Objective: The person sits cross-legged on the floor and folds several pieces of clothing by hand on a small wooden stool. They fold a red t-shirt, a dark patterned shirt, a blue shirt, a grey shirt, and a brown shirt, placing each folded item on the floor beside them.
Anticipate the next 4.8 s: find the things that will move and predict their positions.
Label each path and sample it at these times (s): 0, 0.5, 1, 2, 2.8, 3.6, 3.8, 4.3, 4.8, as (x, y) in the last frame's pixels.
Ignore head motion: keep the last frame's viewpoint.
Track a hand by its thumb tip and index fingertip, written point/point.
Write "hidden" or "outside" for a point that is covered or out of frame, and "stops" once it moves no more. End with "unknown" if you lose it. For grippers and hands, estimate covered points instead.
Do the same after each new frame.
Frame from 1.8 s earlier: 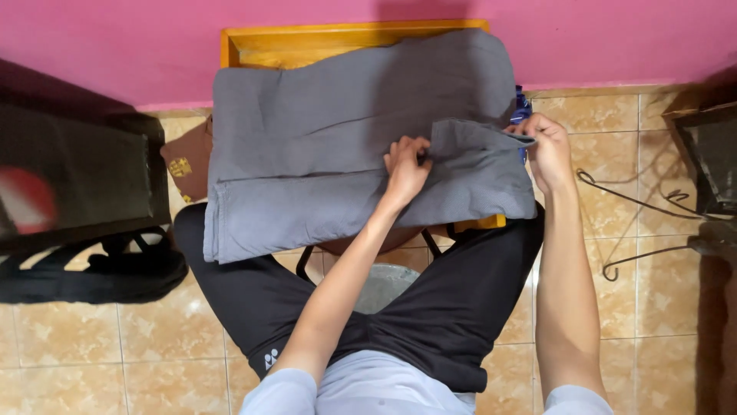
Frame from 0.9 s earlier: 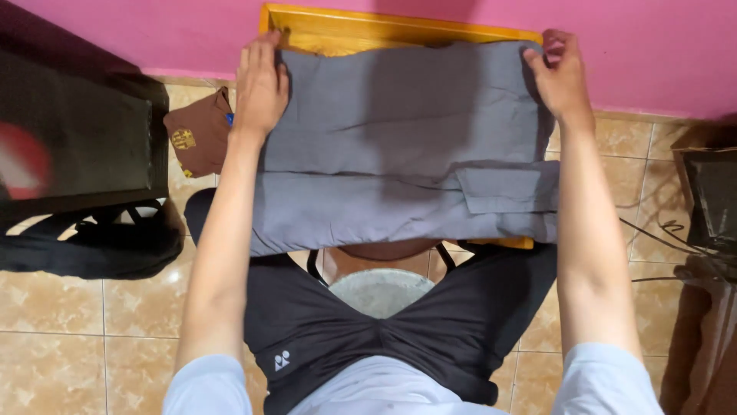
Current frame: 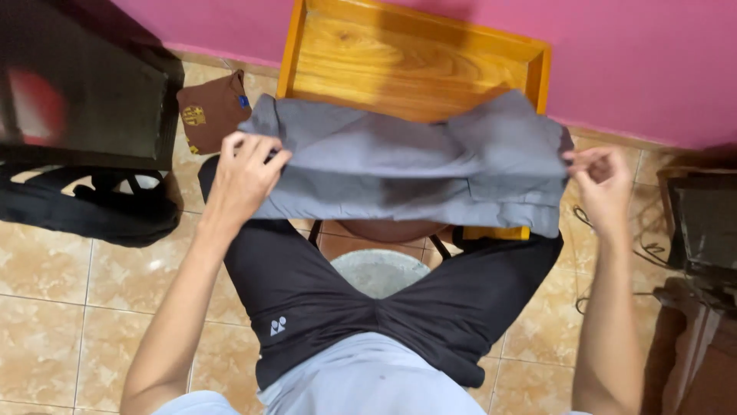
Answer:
grey button-up shirt: (403, 165) (403, 175) (404, 175) (398, 178) (435, 190) (434, 187) (436, 187) (439, 186) (443, 195)
left hand: (276, 159)/(286, 153) (269, 133)/(243, 125) (257, 131)/(248, 91) (263, 131)/(244, 134) (387, 207)/(378, 180) (317, 145)/(314, 143) (315, 151)/(300, 122) (315, 158)/(311, 128) (372, 219)/(348, 165)
right hand: (573, 160)/(582, 156) (545, 173)/(546, 179) (537, 193)/(540, 204) (458, 190)/(471, 164) (351, 192)/(353, 162) (339, 191)/(347, 163) (339, 192)/(348, 162) (338, 191)/(348, 159) (339, 203)/(345, 171)

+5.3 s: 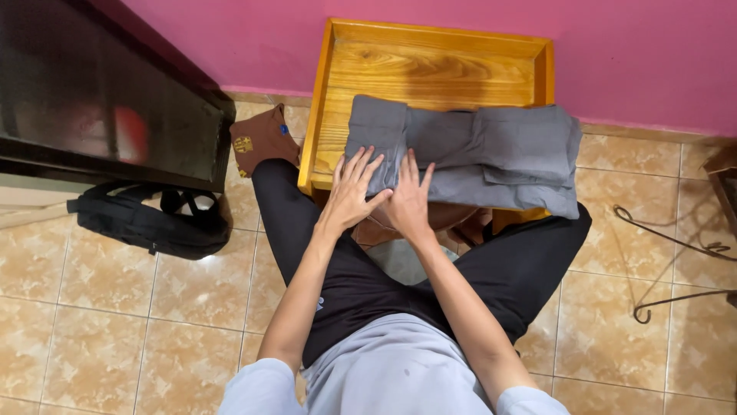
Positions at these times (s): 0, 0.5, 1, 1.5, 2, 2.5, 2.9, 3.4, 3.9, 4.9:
grey button-up shirt: (461, 156) (464, 158) (487, 157) (489, 155) (480, 154) (515, 165) (511, 166) (457, 157) (426, 208) (582, 143)
left hand: (392, 191)/(385, 157) (357, 165)/(355, 143) (448, 189)/(454, 163) (422, 190)/(419, 173) (424, 186)/(436, 170) (486, 195)/(523, 179) (464, 193)/(506, 175) (463, 164)/(461, 141) (504, 179)/(514, 159) (230, 165)/(237, 167)
right hand: (386, 194)/(387, 162) (372, 203)/(382, 169) (390, 202)/(406, 188) (455, 203)/(474, 201) (440, 212)/(455, 179) (517, 192)/(524, 207) (531, 196)/(539, 211) (529, 208)/(517, 183) (563, 231)/(557, 167) (587, 191)/(604, 201)

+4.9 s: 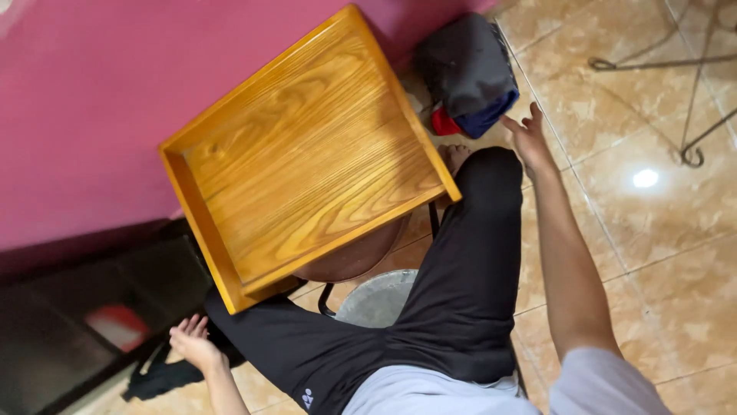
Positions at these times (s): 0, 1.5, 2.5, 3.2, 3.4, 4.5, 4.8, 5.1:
brown t-shirt with yellow print: (216, 241) (216, 241) (211, 247) outside outside (272, 290) (309, 259) (288, 279)
left hand: (169, 328)/(182, 318) (274, 245)/(271, 243) (236, 264)/(227, 255) outside outside (154, 365)/(119, 347) (289, 291)/(275, 284) (250, 316)/(251, 314)
right hand: (502, 115)/(534, 103) (247, 248)/(246, 228) (247, 245)/(249, 222) (248, 260)/(251, 233) (164, 382)/(136, 351) (311, 262)/(308, 253) (350, 221)/(356, 186) (367, 238)/(352, 225)

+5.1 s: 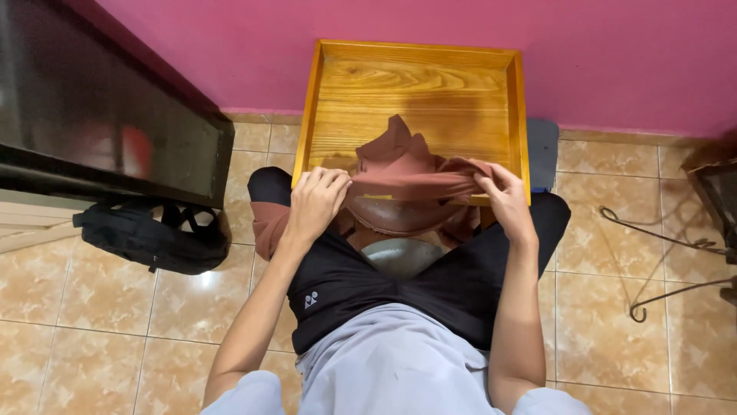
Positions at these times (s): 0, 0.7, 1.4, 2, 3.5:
brown t-shirt with yellow print: (401, 173) (379, 184) (484, 109) (485, 94) (478, 116)
left hand: (350, 182)/(348, 183) (310, 164)/(320, 164) (308, 140)/(335, 113) (344, 125)/(343, 112) (293, 111)/(284, 102)
right hand: (480, 177)/(475, 163) (422, 156)/(418, 156) (697, 45)/(692, 45) (569, 63)/outside (627, 70)/(639, 96)

